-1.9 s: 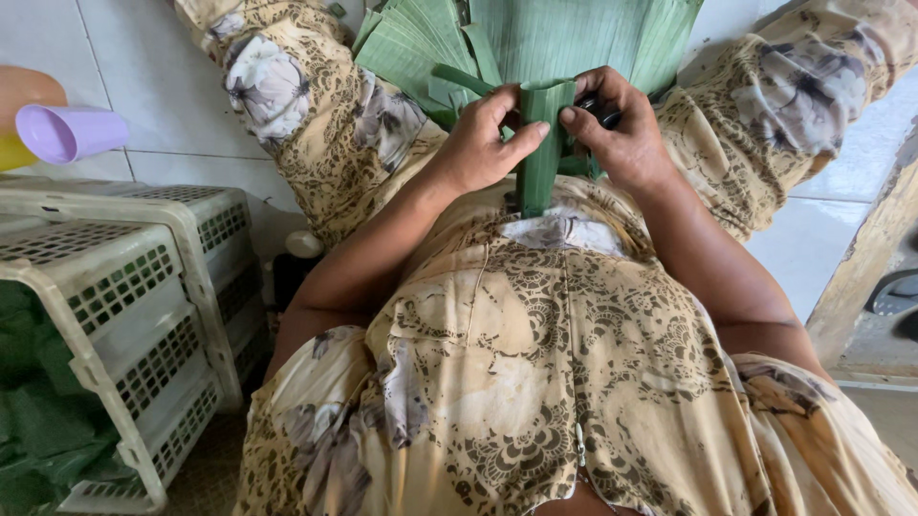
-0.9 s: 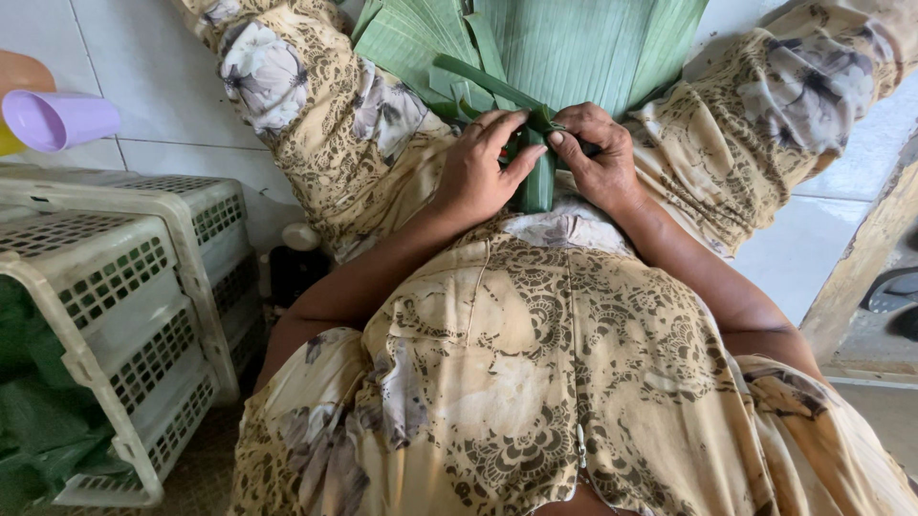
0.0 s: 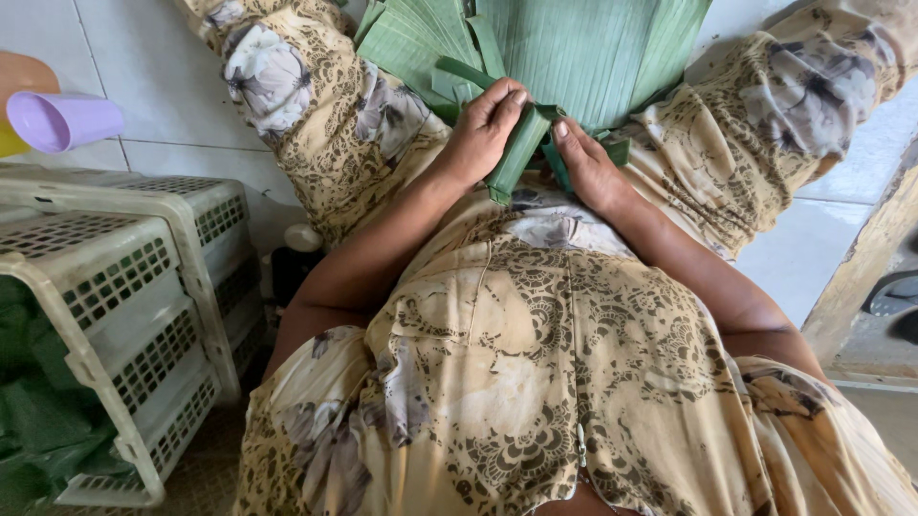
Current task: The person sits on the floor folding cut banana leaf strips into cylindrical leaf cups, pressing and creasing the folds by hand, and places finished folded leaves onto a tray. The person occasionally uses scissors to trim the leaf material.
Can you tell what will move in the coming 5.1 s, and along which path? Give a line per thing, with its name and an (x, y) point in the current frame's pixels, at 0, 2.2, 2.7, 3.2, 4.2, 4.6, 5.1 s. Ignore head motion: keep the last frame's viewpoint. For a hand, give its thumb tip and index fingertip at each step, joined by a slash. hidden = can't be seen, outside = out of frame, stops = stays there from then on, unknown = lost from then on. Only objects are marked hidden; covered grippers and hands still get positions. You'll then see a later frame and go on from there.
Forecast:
small teal stapler: (556, 162) (585, 122) (607, 107) (617, 64) (599, 105) (593, 107) (591, 94)
small banana leaf roll: hidden hidden hidden (542, 8) (570, 62) (567, 60) (574, 34)
banana leaf strip: hidden hidden hidden hidden (435, 26) (443, 25) (395, 20)
right hand: (552, 120)/(550, 102) (563, 131)/(578, 100) (610, 80)/(595, 48) (574, 47)/(574, 21) (580, 66)/(577, 60) (577, 64)/(574, 57) (581, 45)/(582, 21)

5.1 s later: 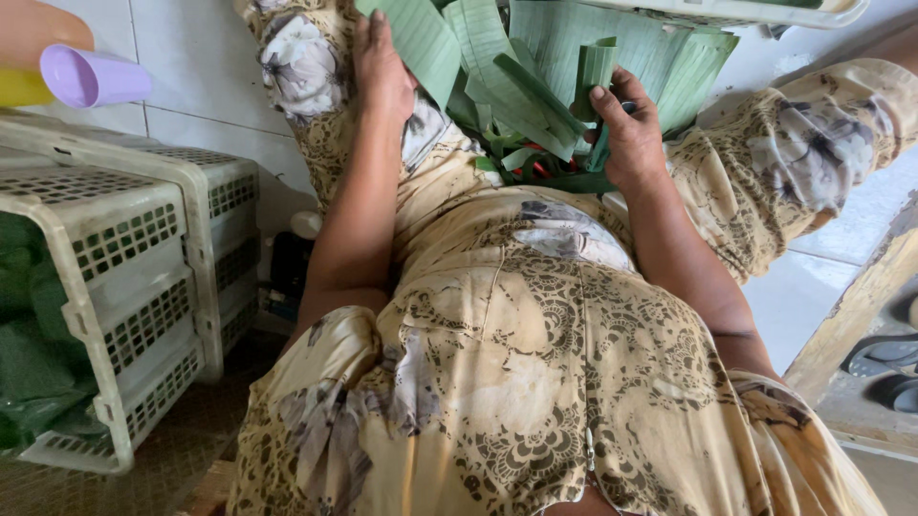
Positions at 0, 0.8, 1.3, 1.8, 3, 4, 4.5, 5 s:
small teal stapler: (602, 140) (614, 159) (616, 180) (620, 159) (594, 176) (603, 139) (634, 122) (642, 129)
small banana leaf roll: (592, 80) (563, 127) (547, 117) (559, 131) (554, 155) (573, 118) (607, 101) (626, 88)
banana leaf strip: (419, 43) (539, 72) (538, 158) (562, 114) hidden hidden hidden hidden
wide blemished banana leaf sheet: (559, 43) (559, 43) (559, 43) (559, 43) (559, 43) (559, 43) (562, 105) (559, 109)
left hand: (375, 15)/(372, 7) (507, 65)/(519, 72) (525, 101)/(534, 92) (541, 134)/(558, 122) (552, 160)/(553, 150) (502, 65)/(493, 63) (530, 73)/(525, 60) (522, 71)/(531, 77)
right hand: (598, 92)/(602, 69) (565, 149)/(585, 121) (590, 137)/(591, 125) (583, 128)/(600, 142) (558, 182)/(567, 155) (574, 128)/(578, 114) (606, 113)/(618, 96) (624, 101)/(640, 79)

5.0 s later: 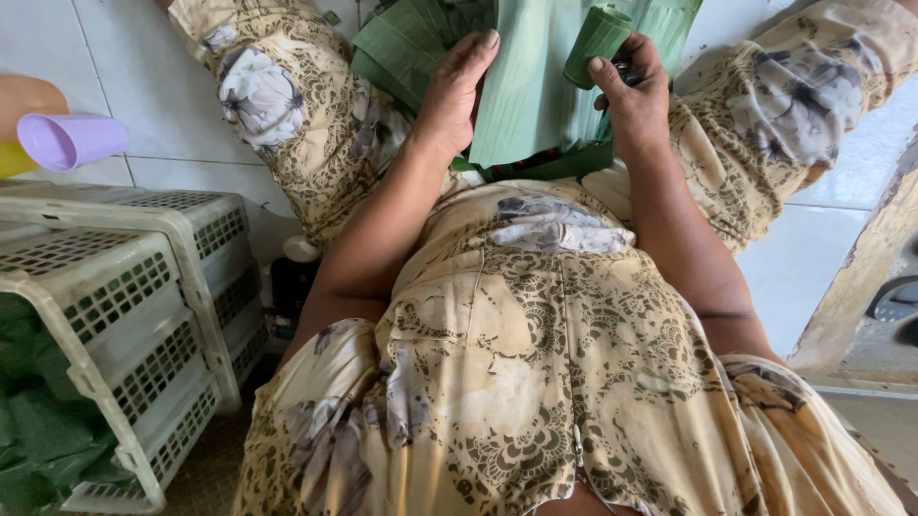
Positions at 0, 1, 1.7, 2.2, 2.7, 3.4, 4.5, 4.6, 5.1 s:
small teal stapler: (617, 86) (606, 100) (579, 91) (609, 91) (611, 84) (612, 85) (626, 79) (614, 78) (629, 75)
small banana leaf roll: (595, 47) (581, 47) (592, 28) (600, 14) (600, 14) (584, 26) hidden hidden hidden
wide blemished banana leaf sheet: (531, 79) (510, 73) (542, 54) (487, 30) outside stops
banana leaf wrapper sheet: hidden hidden (558, 27) (558, 27) (558, 27) (550, 31) outside outside (618, 8)
left hand: (488, 47)/(499, 52) (490, 58)/(512, 53) (515, 71)/(528, 42) (443, 28)/(448, 6) (509, 43)/(527, 12) (509, 10)/(519, 14) (579, 65)/(570, 4) (588, 61)/outside (576, 62)/(567, 20)
right hand: (594, 61)/(608, 36) (590, 64)/(596, 40) (531, 90)/(546, 68) (610, 30)/(618, 12) (607, 26)/(613, 16) (594, 37)/(602, 23) (592, 77)/(594, 29) (566, 88)/(590, 29) (597, 77)/(603, 44)

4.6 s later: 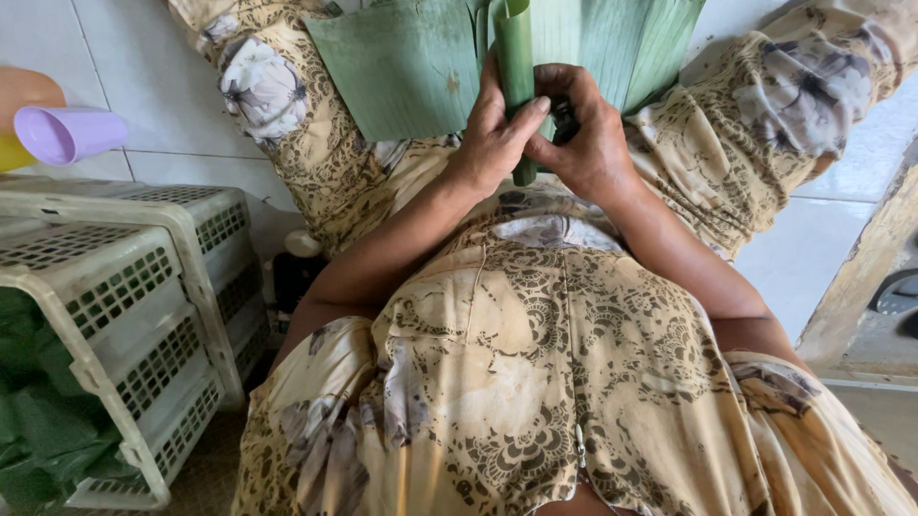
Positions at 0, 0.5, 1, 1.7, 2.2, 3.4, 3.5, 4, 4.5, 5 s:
small teal stapler: (564, 120) (580, 115) (585, 105) (592, 90) (611, 92) (578, 124) (577, 125) (567, 128) (604, 86) (620, 128)
banana leaf wrapper sheet: (516, 79) (537, 88) (541, 118) (548, 133) (552, 133) (517, 144) (524, 143) (518, 164) (536, 135) (568, 66)
left hand: (543, 103)/(514, 34) (533, 104)/(524, 66) (537, 68)/(535, 48) (533, 72)/(537, 62) (549, 62)/(556, 59) (547, 91)/(540, 97) (550, 94)/(545, 95) (557, 110)/(545, 111) (541, 90)/(566, 86) (559, 89)/(544, 43)
right hand: (522, 128)/(541, 78) (551, 117)/(557, 87) (546, 68)/(546, 55) (553, 83)/(561, 68) (576, 82)/(575, 69) (554, 149)/(567, 87) (550, 149)/(568, 93) (551, 148)/(573, 113) (574, 97)/(588, 45) (588, 123)/(592, 111)

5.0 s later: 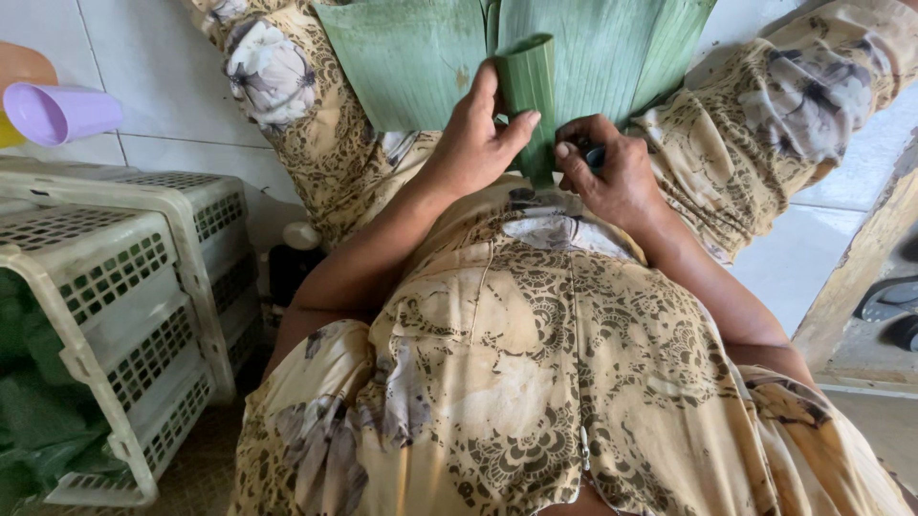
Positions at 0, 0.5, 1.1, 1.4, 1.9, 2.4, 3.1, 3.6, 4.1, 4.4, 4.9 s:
small teal stapler: (592, 156) (598, 115) (588, 145) (597, 147) (601, 134) (567, 166) (549, 158) (545, 154) (576, 114) (532, 82) (534, 73)
wide blemished banana leaf sheet: (406, 62) (406, 62) (406, 62) (406, 62) (406, 62) (406, 62) (406, 62) (406, 62) (406, 62) (406, 62) (367, 82)
banana leaf wrapper sheet: (531, 107) (540, 154) (544, 175) (546, 168) (550, 174) (527, 154) (504, 182) (496, 167) hidden hidden hidden
left hand: (534, 117)/(521, 72) (531, 111)/(545, 93) (543, 121)/(546, 113) (549, 131)/(532, 114) (557, 128)/(547, 126) (529, 101)/(541, 116) (530, 133)/(523, 132) (524, 120)/(518, 128) outside (380, 60)/(351, 48) (326, 69)/(326, 75)
right hand: (562, 150)/(566, 138) (562, 106)/(569, 97) (553, 142)/(562, 118) (564, 137)/(565, 133) (568, 122)/(571, 123) (576, 121)/(568, 107) (525, 178)/(547, 134) (528, 167)/(540, 130) (563, 116)/(567, 101) (510, 86)/(529, 84) (522, 74)/(529, 63)

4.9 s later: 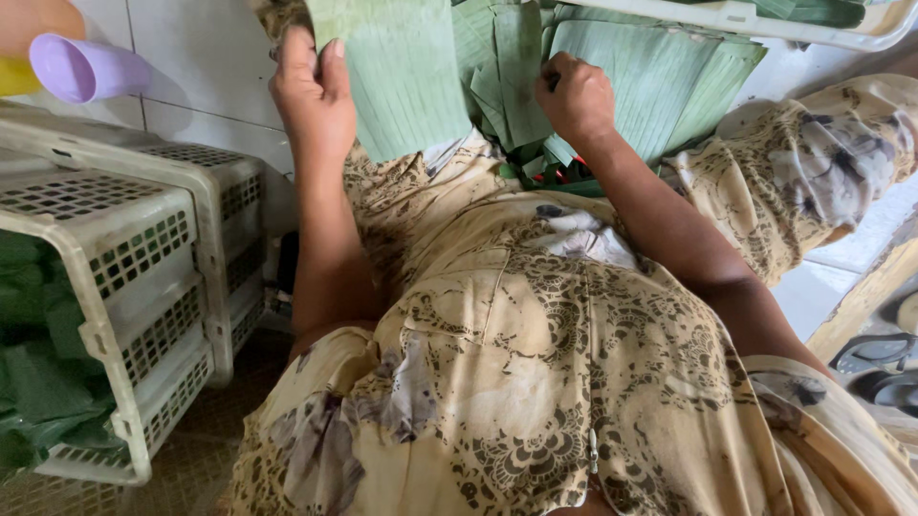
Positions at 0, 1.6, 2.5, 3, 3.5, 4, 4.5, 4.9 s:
small teal stapler: (551, 79) hidden hidden hidden hidden (618, 211) (641, 216) (678, 223)
wide blemished banana leaf sheet: (394, 72) (556, 131) (618, 231) (664, 194) hidden hidden hidden hidden
small banana leaf roll: hidden hidden (608, 171) (624, 189) (619, 199) (585, 211) (622, 178) (662, 187)
pale banana leaf sheet: (634, 79) (634, 79) (634, 79) (634, 79) (634, 79) (634, 79) (655, 180) (726, 266)
left hand: (343, 48)/(342, 54) (534, 97)/(534, 119) (600, 156)/(606, 140) (620, 186)/(625, 173) (588, 187)/(608, 185) (585, 181)/(568, 186) (569, 119)/(558, 108) (596, 157)/(579, 156)

